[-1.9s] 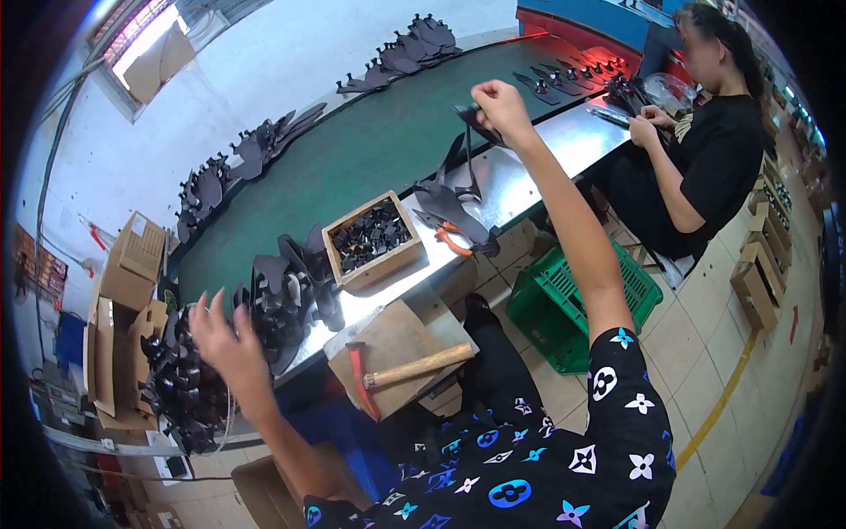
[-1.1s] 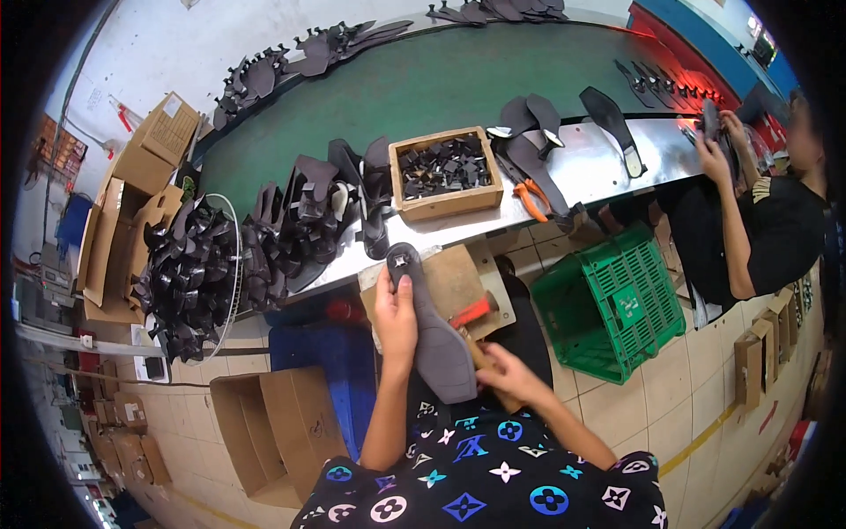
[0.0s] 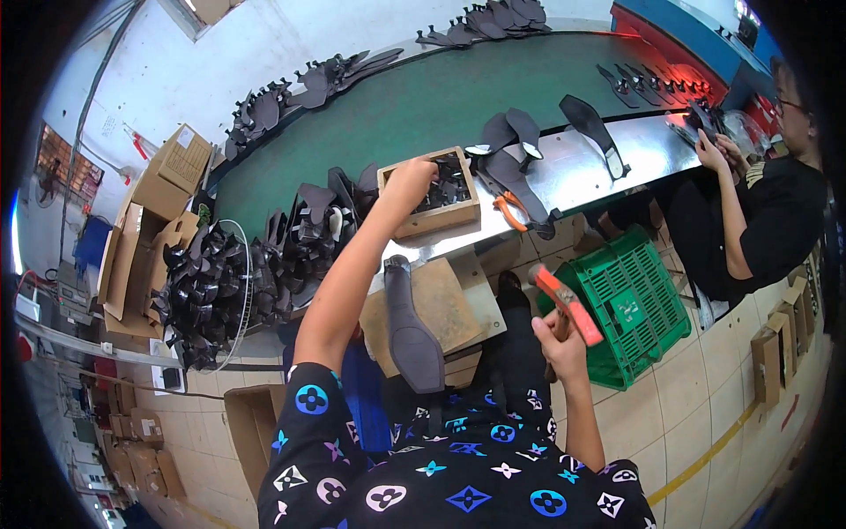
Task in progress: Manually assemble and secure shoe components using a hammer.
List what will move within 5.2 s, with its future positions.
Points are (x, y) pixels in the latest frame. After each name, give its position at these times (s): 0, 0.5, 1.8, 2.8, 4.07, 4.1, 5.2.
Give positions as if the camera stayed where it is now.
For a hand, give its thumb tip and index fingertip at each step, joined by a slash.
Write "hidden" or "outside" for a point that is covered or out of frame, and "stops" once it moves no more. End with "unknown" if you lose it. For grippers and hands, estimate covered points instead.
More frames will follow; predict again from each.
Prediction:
red-headed hammer with wooden handle: (562, 317) (539, 241) (433, 270) (558, 301) (471, 316) stops
black heeled sandal: (411, 331) (411, 331) (423, 347) (428, 344) (434, 486) stops
small black heel tip: hidden (417, 229) hidden (413, 281) (448, 452) (446, 454) (485, 461)
left hand: (433, 177)/(435, 173) (392, 230)/(409, 233) (412, 290)/(406, 276) (417, 309)/(393, 267) (422, 464)/(445, 465) (421, 466)/(441, 468) (453, 477)/(470, 476)
right hand: (535, 321)/(543, 330) (480, 261)/(479, 237) (422, 283)/(417, 265) (418, 319)/(412, 288) (446, 457)/(442, 427) (445, 461)/(442, 431) (475, 462)/(468, 436)

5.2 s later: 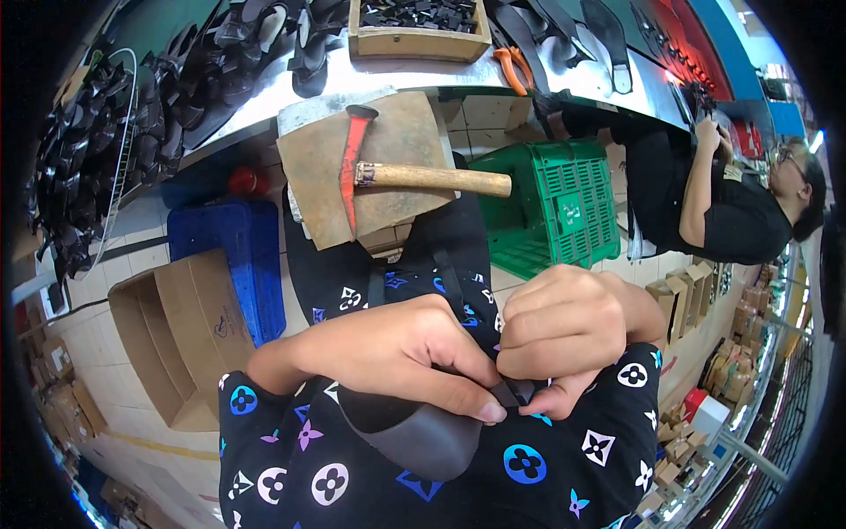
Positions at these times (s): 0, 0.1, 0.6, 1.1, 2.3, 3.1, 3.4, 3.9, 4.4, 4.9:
red-headed hammer with wooden handle: (410, 176) (410, 176) (410, 176) (410, 176) (410, 176) (528, 265) (542, 261) (585, 200) (620, 75) (634, 94)
black heeled sandal: (423, 421) (423, 420) (423, 384) (421, 353) (532, 94) (534, 58) (606, 59) (591, 82) stops
small black heel tip: (516, 391) (512, 389) (456, 290) hidden hidden hidden hidden hidden hidden hidden
left hand: (476, 418)/(489, 411) (478, 419)/(485, 412) (454, 341)/(440, 330) (432, 291)/(425, 279) (535, 111)/(513, 45) (562, 1)/outside (606, 15)/(596, 19) (565, 30)/(565, 2) unknown
right hand: (513, 398)/(503, 362) (507, 393)/(499, 361) (501, 338)/(431, 207) (419, 268)/(398, 240) (563, 35)/(552, 34) (512, 261)/(508, 266) (530, 256)/(524, 263) (572, 197)/(564, 199) (606, 83)/(614, 87) (567, 21)/outside

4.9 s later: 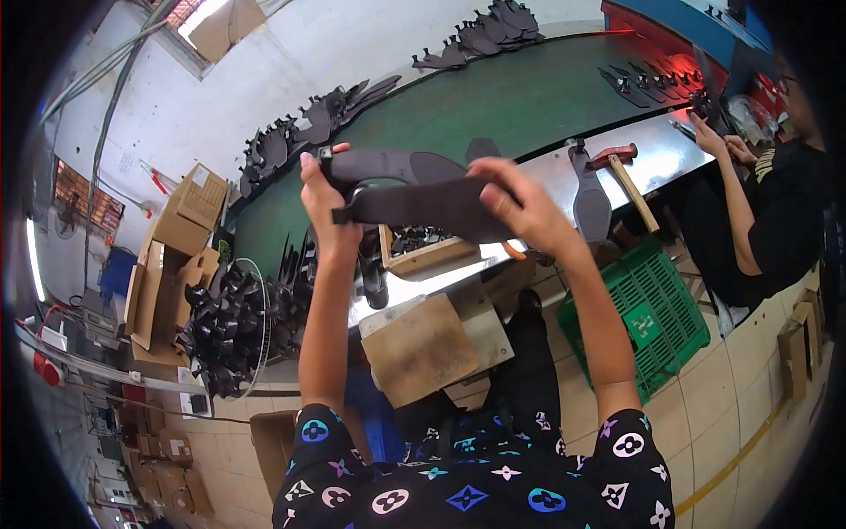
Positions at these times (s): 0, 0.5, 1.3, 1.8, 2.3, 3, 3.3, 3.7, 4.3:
red-headed hammer with wooden handle: (627, 180) (627, 180) (624, 176) (625, 210) (590, 330) (590, 330) (578, 327) (487, 296) (450, 346)
black heeled sandal: (397, 167) (299, 324) (417, 378) stops
black heeled sandal: (430, 206) (554, 185) stops
small black heel tip: hidden hidden hidden hidden hidden hidden hidden (422, 311) (384, 360)
left hand: (295, 157)/(342, 149) (227, 282)/(258, 274) (402, 240)/(398, 236) (395, 247)/(395, 236) (409, 236)/(411, 232) (424, 237)/(426, 226) (426, 212)/(428, 211) (415, 329)/(382, 297) (384, 375)/(342, 344)
right hand: (486, 202)/(484, 177) (561, 201)/(577, 200) (627, 198)/(644, 190) (618, 235)/(628, 237) (564, 327)/(561, 327) (569, 321)/(559, 321) (559, 320)/(547, 313) (454, 325)/(457, 310) (403, 380)/(404, 357)

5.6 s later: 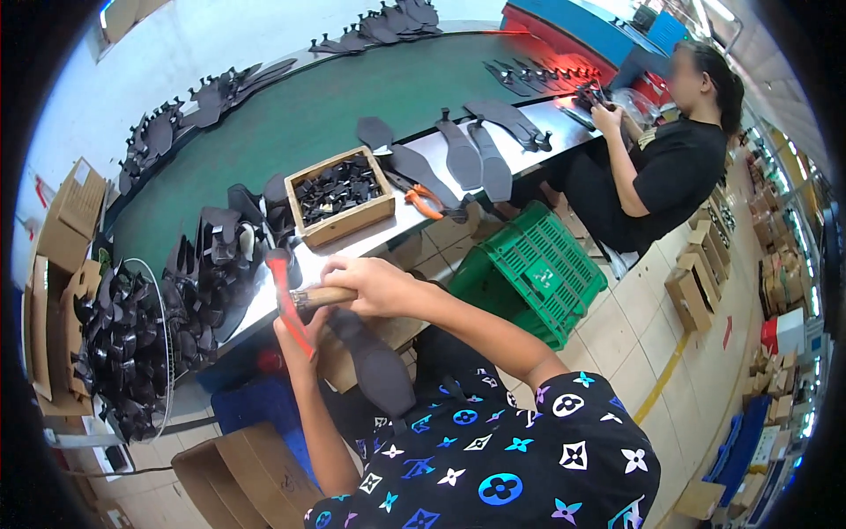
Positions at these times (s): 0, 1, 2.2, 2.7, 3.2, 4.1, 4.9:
red-headed hammer with wooden handle: (315, 298) (359, 297) (337, 370) (395, 313) (464, 295) (388, 340) (388, 340)
black heeled sandal: (370, 360) (375, 353) (435, 467) (376, 404) (378, 348) (441, 462) (539, 260)
small black heel tip: hidden hidden (415, 406) (314, 354) (324, 298) (441, 398) hidden
left hand: (325, 306)/(311, 291) (349, 311)/(297, 272) (414, 434)/(428, 424) (327, 361)/(322, 342) (336, 314)/(317, 294) (429, 428)/(440, 421) (404, 295)/(374, 258)
right hand: (339, 304)/(328, 287) (380, 315)/(372, 278) (425, 415)/(393, 397) (420, 332)/(417, 316) (412, 334)/(401, 310) (441, 411)/(410, 391) (555, 235)/(560, 232)

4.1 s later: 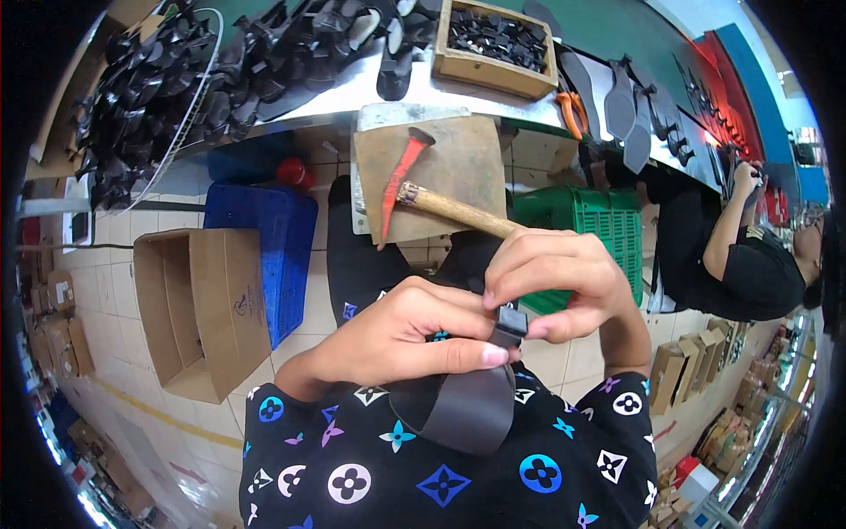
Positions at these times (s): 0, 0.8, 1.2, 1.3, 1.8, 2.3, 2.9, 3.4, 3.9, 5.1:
red-headed hammer with wooden handle: (443, 206) (443, 206) (443, 206) (443, 206) (443, 206) (501, 239) (549, 268) (602, 262) (600, 209) (628, 158)
black heeled sandal: (463, 394) (608, 242) (614, 256) stops
black heeled sandal: hidden (672, 122) (675, 117) (706, 122) (495, 158) (436, 217) (420, 212) (427, 225) stops
left hand: (497, 356)/(502, 351) (528, 183)/(517, 124) (457, 143)/(452, 104) (454, 135)/(450, 95) (489, 119)/(468, 56) (481, 143)/(442, 96) (385, 124)/(411, 69) (475, 43)/(474, 34) (470, 35)/(466, 30) (504, 166)/(526, 156)
right hand: (524, 344)/(495, 296) (636, 234)/(640, 236) (685, 144)/(693, 148) (708, 134)/(717, 137) (524, 130)/(544, 95) (447, 199)/(477, 177) (514, 301)/(525, 289) (573, 257)/(572, 283) (569, 199)/(563, 183) (543, 167)/(536, 145)

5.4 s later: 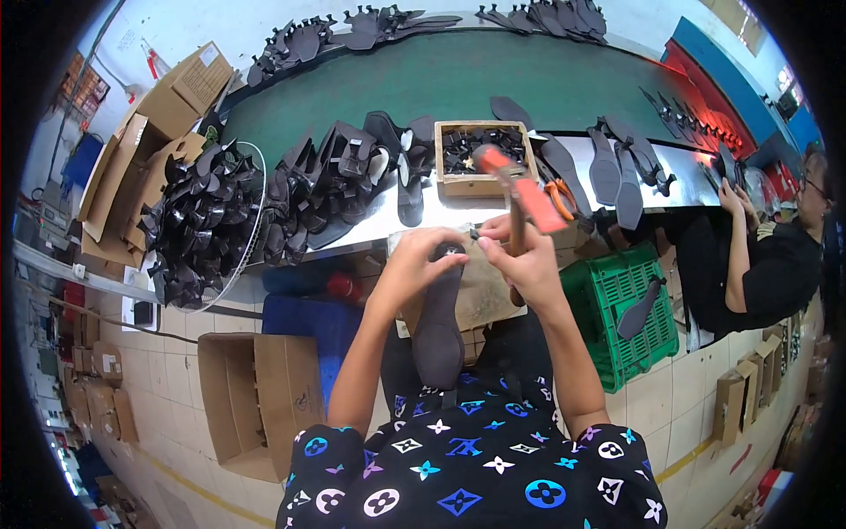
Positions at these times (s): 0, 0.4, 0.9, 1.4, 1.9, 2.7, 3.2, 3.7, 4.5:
red-headed hammer with wooden handle: (518, 212) (466, 217) (447, 239) (549, 277) (476, 272) (469, 300) stops
black heeled sandal: (438, 321) (452, 318) (462, 320) (460, 317) (465, 314) (482, 436) (494, 447) (331, 109) hidden
small black heel tip: (473, 234) (442, 245) (441, 247) (441, 250) (459, 285) (500, 367) (510, 367) hidden hidden
left hand: (468, 260)/(458, 240) (449, 259)/(441, 242) (441, 259)/(438, 243) (451, 272)/(403, 207) (449, 278)/(442, 241) (489, 385)/(507, 400) (497, 384)/(516, 402) (262, 157)/(264, 157) (432, 175)/(413, 139)
right hand: (483, 242)/(485, 236) (455, 248)/(455, 239) (461, 262)/(461, 245) (510, 315)/(508, 286) (492, 311)/(491, 285) (511, 356)/(475, 371) (525, 349)/(479, 372) (641, 215)/(643, 208) (614, 165)/(618, 159)

